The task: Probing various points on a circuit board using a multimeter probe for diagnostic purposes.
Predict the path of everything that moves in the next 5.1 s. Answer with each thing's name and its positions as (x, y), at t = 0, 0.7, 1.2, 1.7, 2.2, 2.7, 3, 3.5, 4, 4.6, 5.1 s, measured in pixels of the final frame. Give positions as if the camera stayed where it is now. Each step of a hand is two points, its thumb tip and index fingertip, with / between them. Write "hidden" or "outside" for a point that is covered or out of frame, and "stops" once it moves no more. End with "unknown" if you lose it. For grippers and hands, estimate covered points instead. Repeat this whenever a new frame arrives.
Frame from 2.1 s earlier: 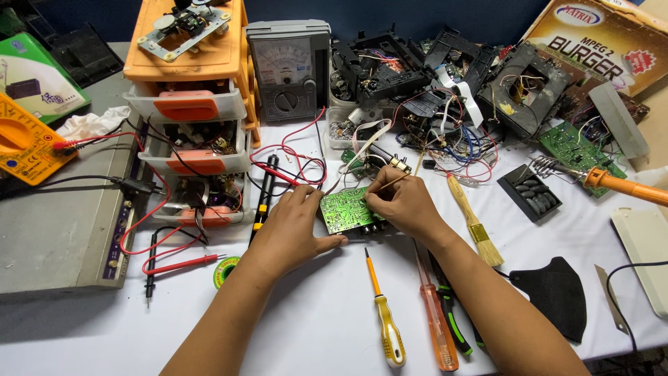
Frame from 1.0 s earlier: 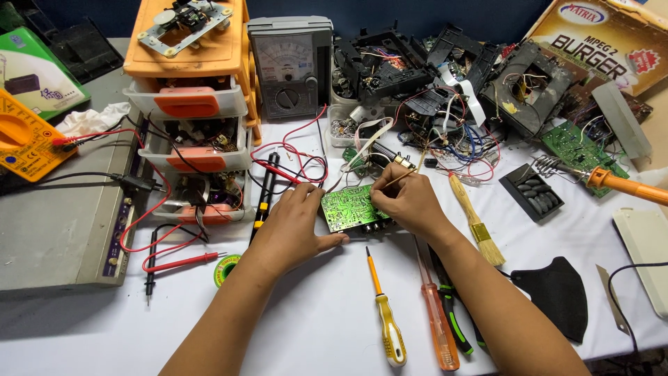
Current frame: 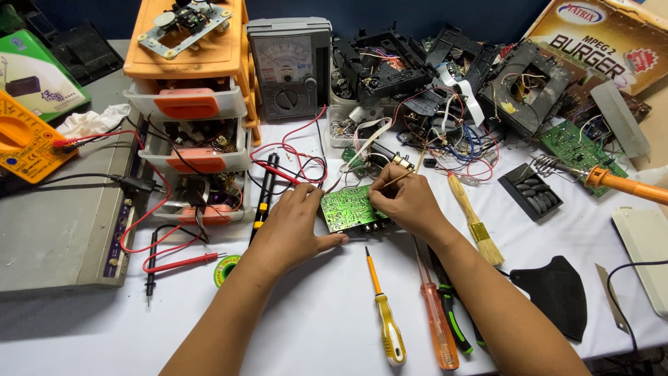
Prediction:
thin wooden stick: (392, 182) (406, 176) (422, 172) (425, 169) (379, 186) (365, 193) stops
right hand: (371, 194)/(372, 191) (378, 190)/(380, 188) (394, 173)/(398, 173) (390, 171)/(397, 166) (355, 206)/(354, 196) (347, 209)/(345, 205) stops

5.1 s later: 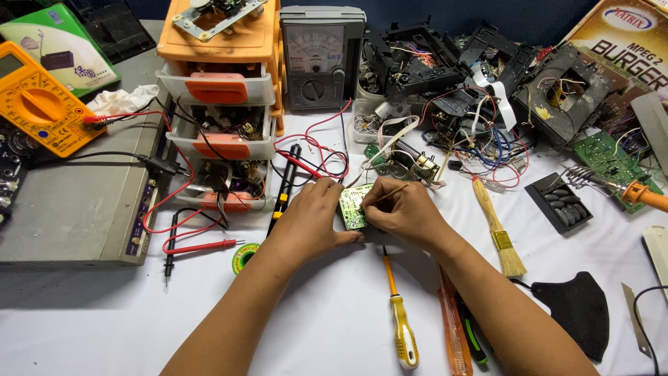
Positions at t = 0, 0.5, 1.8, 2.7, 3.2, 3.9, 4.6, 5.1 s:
thin wooden stick: (385, 195) (387, 195) (385, 198) (385, 198) (386, 198) (385, 200) (494, 147) (450, 188)
right hand: (366, 210)/(363, 206) (369, 208)/(366, 204) (366, 213)/(363, 209) (365, 213)/(364, 209) (367, 213)/(365, 209) (366, 215)/(364, 211) (453, 149)/(457, 142) (420, 202)/(420, 192)

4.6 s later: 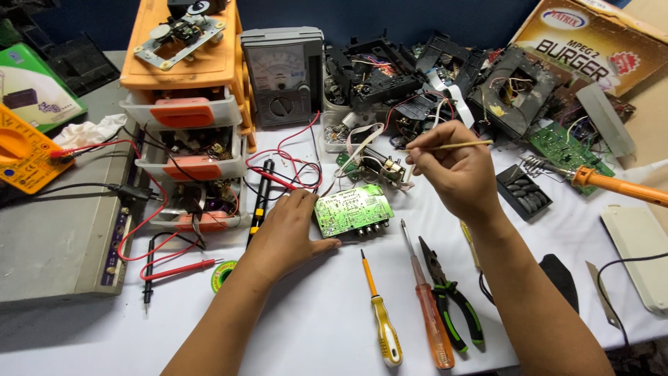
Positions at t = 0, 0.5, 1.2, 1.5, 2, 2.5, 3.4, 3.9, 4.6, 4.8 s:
thin wooden stick: (449, 146) (417, 188) (409, 196) (395, 202) (395, 198) (397, 193) (394, 193) (395, 192) (385, 186) (390, 191)
right hand: (413, 151)/(415, 144) (391, 203)/(390, 194) (383, 208)/(384, 202) (371, 218)/(367, 210) (372, 211)/(369, 205) (375, 205)/(372, 200) (372, 205)/(369, 200) (375, 205)/(372, 199) (366, 203)/(362, 199) (372, 205)/(368, 200)

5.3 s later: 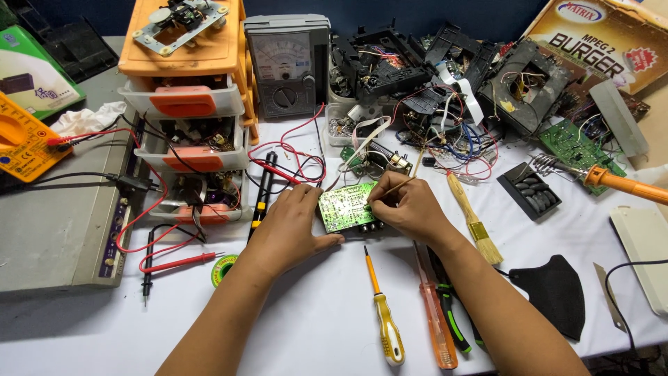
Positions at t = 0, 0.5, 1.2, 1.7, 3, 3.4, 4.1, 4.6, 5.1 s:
thin wooden stick: (391, 189) (395, 187) (407, 175) (414, 160) (392, 168) (388, 171) stops
left hand: (338, 239)/(319, 193) (339, 240)/(320, 192) (340, 209)/(332, 182) (334, 242)/(326, 183) (323, 234)/(321, 183) (330, 236)/(321, 179) (328, 235)/(321, 184) stops
right hand: (375, 205)/(368, 200) (376, 202)/(370, 197) (379, 187)/(378, 178) (387, 173)/(382, 164) (368, 177)/(365, 171) (367, 181)/(364, 175) (369, 181)/(367, 177) (366, 183)/(364, 180) (365, 185)/(364, 182)

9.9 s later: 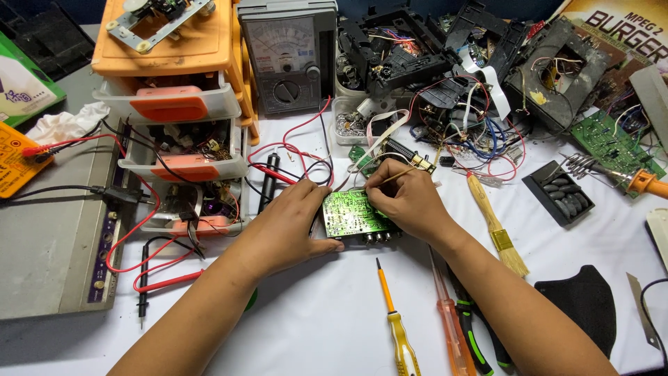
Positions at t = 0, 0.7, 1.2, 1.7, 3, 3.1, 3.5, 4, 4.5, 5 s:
small green circuit board with ribbon cables: (361, 213) (361, 212) (361, 212) (361, 212) (363, 186) (362, 184) (350, 198) (360, 185) stops
thin wooden stick: (390, 179) (390, 179) (388, 179) (390, 177) hidden hidden (464, 200) stops
green spool of solder wire: (242, 296) (242, 296) (242, 296) (242, 296) (242, 296) (242, 296) (242, 296) (242, 296) (223, 301) (196, 309)
left hand: (337, 247)/(329, 191) (338, 248)/(329, 191) (337, 247)/(330, 190) (336, 247)/(330, 189) (321, 212)/(333, 162) (330, 215)/(331, 157) (339, 203)/(335, 165) (331, 219)/(312, 132) (228, 311)/(233, 296) (326, 260)/(276, 178)
right hand: (370, 189)/(365, 186) (370, 189)/(368, 186) (367, 188)/(362, 185) (369, 189)/(365, 186) (405, 192)/(400, 179) (405, 195)/(399, 183) (381, 218)/(385, 215) (388, 211)/(400, 214) stops

